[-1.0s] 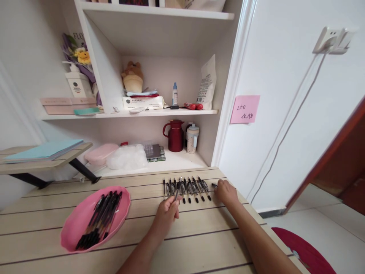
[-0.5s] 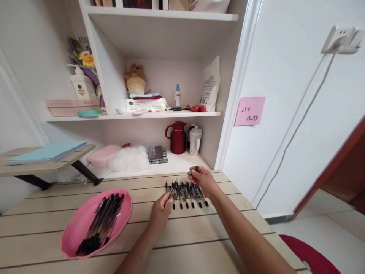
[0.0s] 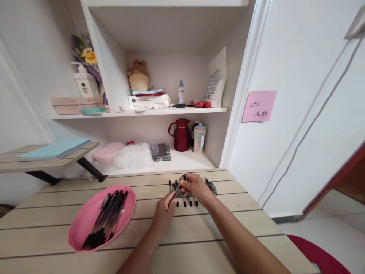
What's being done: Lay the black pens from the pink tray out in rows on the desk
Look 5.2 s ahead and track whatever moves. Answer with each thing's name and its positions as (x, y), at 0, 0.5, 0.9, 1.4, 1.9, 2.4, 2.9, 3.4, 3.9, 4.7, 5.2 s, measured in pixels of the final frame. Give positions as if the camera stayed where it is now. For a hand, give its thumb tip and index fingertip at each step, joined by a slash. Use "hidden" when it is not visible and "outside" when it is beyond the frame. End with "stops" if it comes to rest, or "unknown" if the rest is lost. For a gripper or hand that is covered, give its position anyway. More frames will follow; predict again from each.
black gel pen: (175, 193) (176, 192) (178, 189) (111, 198) (117, 200) hidden hidden hidden hidden hidden hidden
black pen cap: (184, 178) (181, 179) (182, 178) (117, 188) hidden hidden hidden hidden hidden hidden hidden
clear pen barrel with black grip: hidden hidden hidden (213, 189) (213, 189) (212, 187) (185, 215) (191, 205) (194, 204) stops
thin pen refill: hidden hidden hidden hidden hidden hidden (215, 192) (216, 194) (199, 186) (198, 193) (198, 195)
left hand: (177, 200)/(179, 192) (177, 201)/(180, 193) (177, 198)/(181, 196) (108, 205)/(105, 214) (124, 198)/(123, 199) (191, 209)/(193, 209) (186, 204)/(187, 209) (194, 210)/(196, 216) (196, 213)/(199, 219) stops
right hand: (179, 182)/(180, 182) (178, 182)/(180, 185) (187, 176)/(184, 175) (211, 170)/(211, 172) (220, 184)/(221, 186) (217, 198)/(218, 203) (219, 193)/(220, 191) (222, 196)/(219, 193) (200, 185)/(200, 183) (196, 191)/(201, 195) (198, 192)/(200, 192)

